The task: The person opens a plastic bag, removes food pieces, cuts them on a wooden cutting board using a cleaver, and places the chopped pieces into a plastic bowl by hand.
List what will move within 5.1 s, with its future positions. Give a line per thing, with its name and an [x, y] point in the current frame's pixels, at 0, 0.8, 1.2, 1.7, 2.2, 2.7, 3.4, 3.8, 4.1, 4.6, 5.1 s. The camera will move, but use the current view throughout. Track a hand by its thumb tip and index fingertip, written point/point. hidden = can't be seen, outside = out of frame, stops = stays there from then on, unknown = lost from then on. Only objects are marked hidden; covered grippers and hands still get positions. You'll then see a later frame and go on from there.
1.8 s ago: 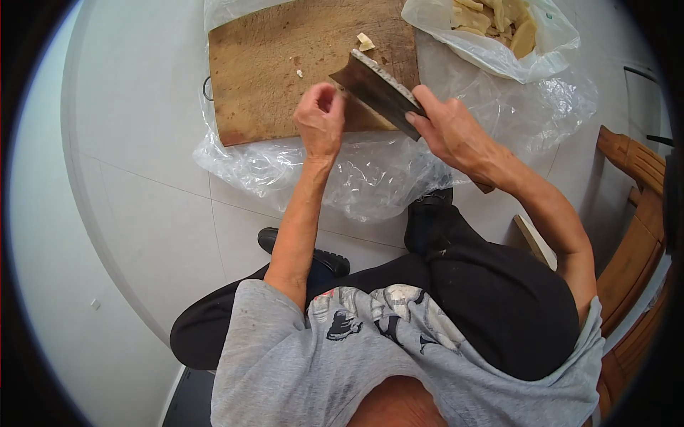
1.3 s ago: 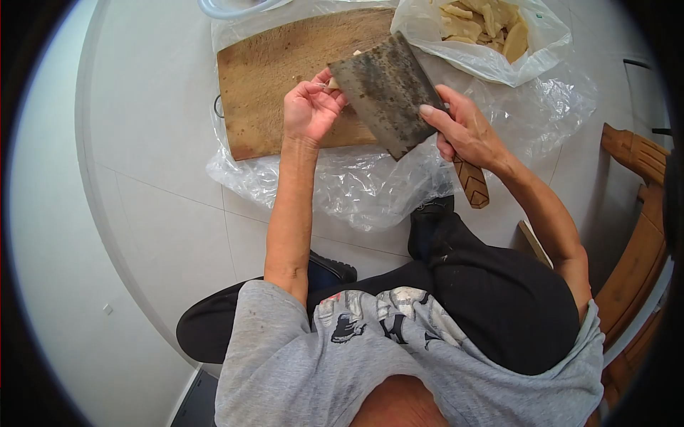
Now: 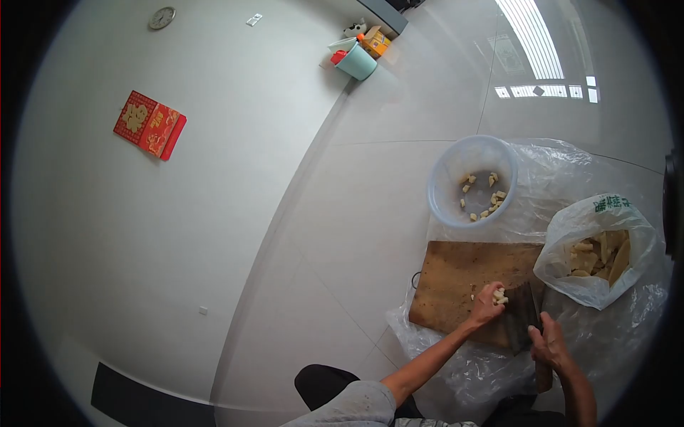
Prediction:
handful of chopped pale food bits: [499, 297] [483, 209] [485, 200] [489, 204] [489, 204] [489, 204] hidden hidden hidden hidden hidden
left hand: [500, 306]/[501, 286] [488, 213]/[487, 203] [486, 191]/[485, 188] [484, 194]/[482, 196] [472, 208]/[471, 201] [465, 241]/[465, 234] [420, 283]/[422, 277] [426, 298]/[427, 292] [470, 298]/[472, 289] [467, 245]/[469, 247] [538, 256]/[547, 249]

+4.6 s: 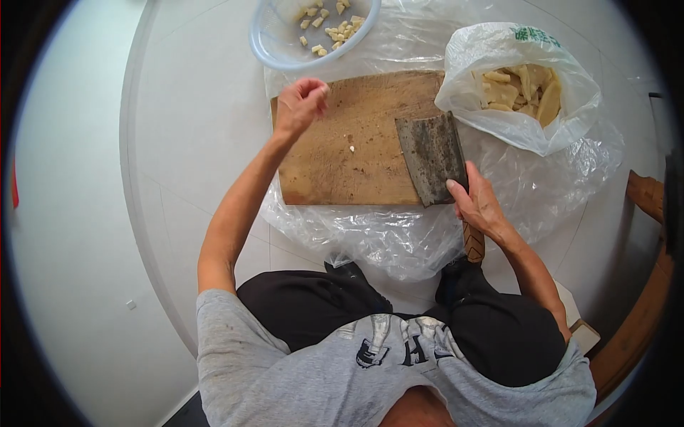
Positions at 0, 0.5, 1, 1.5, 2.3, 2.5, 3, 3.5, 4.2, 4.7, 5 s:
cleaver with wooden handle: [434, 160] [461, 161] [476, 168] [478, 164] [453, 171] [460, 169] [474, 161] [480, 164] [472, 161] [449, 166] [413, 143]
small oval pale food piece: hidden hidden hidden [506, 78] [381, 136] [379, 142] stops
large clump of pale food slices: hidden hidden hidden hidden hidden hidden hidden [528, 77] [570, 101] [359, 81] [325, 127]
narrow pale food strip: hidden hidden hidden hidden hidden hidden hidden hidden hidden [294, 56] [284, 111]
left hand: [325, 89]/[329, 91] [451, 88]/[463, 78] [502, 83]/[501, 78] [512, 78]/[511, 72] [376, 135]/[367, 126] [405, 118]/[403, 98] [524, 65]/[552, 58] [530, 69]/[544, 64] [547, 84]/[557, 82] [338, 79]/[320, 65] [314, 117]/[299, 113]
right hand: [450, 184]/[459, 182] [456, 186]/[459, 186] [456, 184]/[458, 180] [455, 183]/[457, 176] [451, 185]/[457, 185] [452, 186]/[458, 181] [454, 186]/[459, 176] [457, 184]/[461, 176] [452, 185]/[456, 177] [450, 182]/[453, 175] [441, 155]/[441, 152]

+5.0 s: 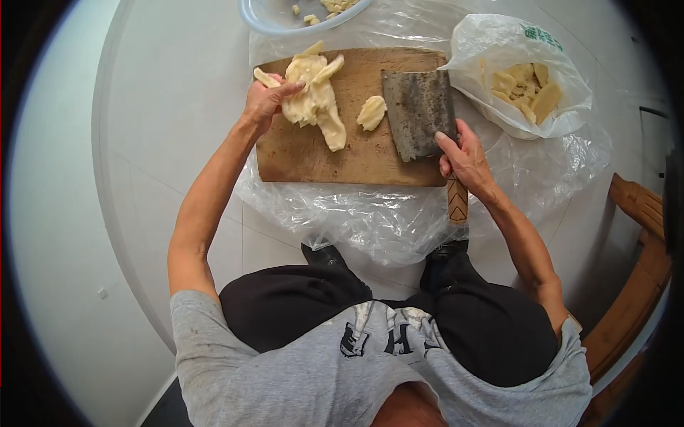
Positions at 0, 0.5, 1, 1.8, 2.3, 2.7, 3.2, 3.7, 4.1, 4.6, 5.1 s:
cleaver with wooden handle: [420, 115] [413, 118] [399, 141] stops
large clump of pale food slices: [314, 96] [306, 92] [305, 88] [305, 88] [316, 97] [315, 113] [316, 117] [305, 89] [314, 107] [314, 125] [323, 106]
narrow pale food strip: [267, 79] [278, 92] [272, 121] [363, 129] [376, 132] [376, 132] [376, 132] [376, 132] hidden hidden hidden
tapered pale food slice: hidden hidden hidden hidden hidden [299, 74] [284, 89] [350, 101] [366, 110] [373, 121] [373, 121]
left hand: [301, 85]/[285, 81] [300, 98]/[286, 91] [296, 125]/[288, 117] [362, 148]/[360, 144] [296, 84]/[295, 77] [297, 103]/[293, 93] [272, 101]/[278, 90] [336, 114]/[338, 94] [311, 99]/[291, 87] [313, 127]/[295, 92] [285, 126]/[292, 104]
right hand: [439, 134]/[438, 132] [433, 155]/[456, 144] [317, 139]/[292, 109] [368, 137]/[367, 109] [321, 84]/[327, 62] [316, 99]/[307, 73] [316, 96]/[308, 78] [346, 88]/[349, 70] [357, 94]/[360, 77] [309, 101]/[303, 74] [341, 93]/[325, 79]

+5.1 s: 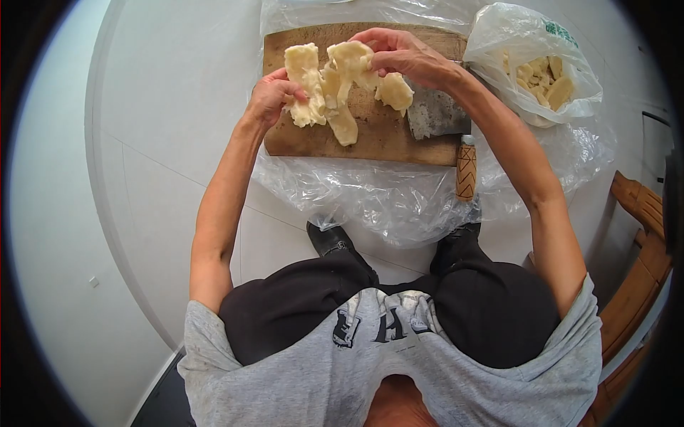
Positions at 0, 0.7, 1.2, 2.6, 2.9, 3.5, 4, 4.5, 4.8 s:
large clump of pale food slices: [348, 73] [355, 62] [356, 75] [331, 78] [357, 81] [354, 83] [353, 85] [363, 70] [369, 62]
ragged pale food slice: [305, 85] [322, 111] [322, 111] [322, 111] hidden hidden hidden hidden hidden
rounded pale food slice: hidden hidden hidden [295, 85] [287, 82] [273, 86] stops
long pale food slice: hidden hidden hidden hidden hidden hidden [317, 98] [331, 77] [292, 104]
rectangular pale food slice: hidden hidden hidden hidden hidden hidden hidden [379, 60] [413, 90]
left hand: [300, 95]/[307, 73] [330, 68]/[316, 39] [349, 89]/[343, 64] [304, 84]/[309, 76] [283, 78]/[285, 55] [354, 119]/[346, 55] [332, 90]/[327, 58] [351, 87]/[334, 57] [313, 105]/[313, 68]
right hand: [368, 60]/[350, 47] [383, 54]/[352, 36] [380, 70]/[365, 58] [352, 69]/[337, 57] [380, 65]/[359, 55] [374, 68]/[348, 60] [385, 73]/[364, 60] [363, 107]/[363, 44] [412, 106]/[392, 54]

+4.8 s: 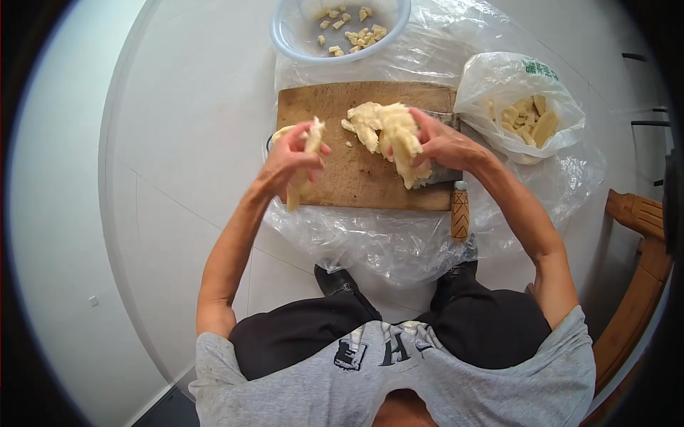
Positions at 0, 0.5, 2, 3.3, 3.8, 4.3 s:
long pale food slice: [306, 158] [319, 109] stops
rectangular pale food slice: [406, 147] [370, 134] [333, 172] stops
tiny pale food scrap: hidden hidden [366, 150] [358, 150] [321, 48] [335, 33]
left hand: [323, 160]/[323, 126] [355, 125]/[343, 111] [365, 148]/[365, 142] [362, 151]/[373, 144] [331, 48]/[317, 39] [337, 31]/[331, 19]
right hand: [407, 159]/[390, 113] [364, 154]/[371, 116] [378, 157]/[380, 149] [365, 155]/[378, 144] [413, 157]/[408, 146] [462, 177]/[457, 170]

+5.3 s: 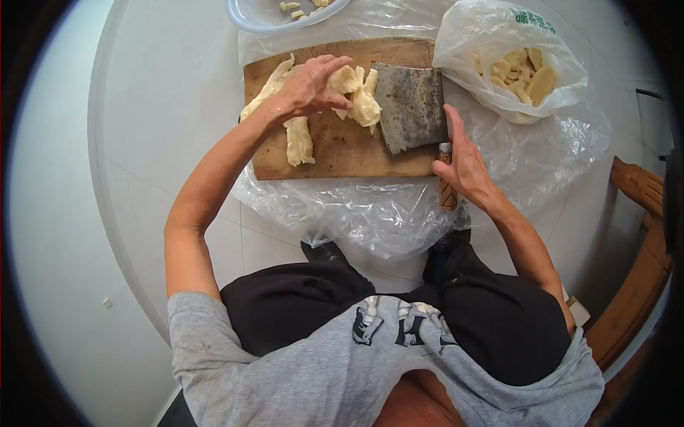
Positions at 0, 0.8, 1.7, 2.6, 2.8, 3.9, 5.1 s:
cleaver with wooden handle: [413, 109] [412, 111] [419, 116] [450, 110] [441, 113] [428, 126] [439, 123]
large clump of pale food slices: [342, 83] [312, 112] [305, 108] stops
narrow pale food strip: [371, 81] [371, 81] [357, 87] [347, 129] [369, 103] stops
tapered pale food slice: [363, 106] [363, 106] [363, 106] [363, 106] [363, 106] [406, 103] [393, 125]
left hand: [352, 106]/[351, 60] [314, 99]/[312, 72] [362, 128]/[355, 79] [350, 112]/[359, 80] [351, 110]/[366, 75] [405, 117]/[399, 109] [396, 129]/[389, 108]
right hand: [442, 161]/[450, 108] [429, 135]/[436, 133] [439, 150]/[450, 134] [471, 146]/[482, 135] [462, 150]/[470, 134] [470, 162]/[466, 145] [465, 155]/[468, 140]

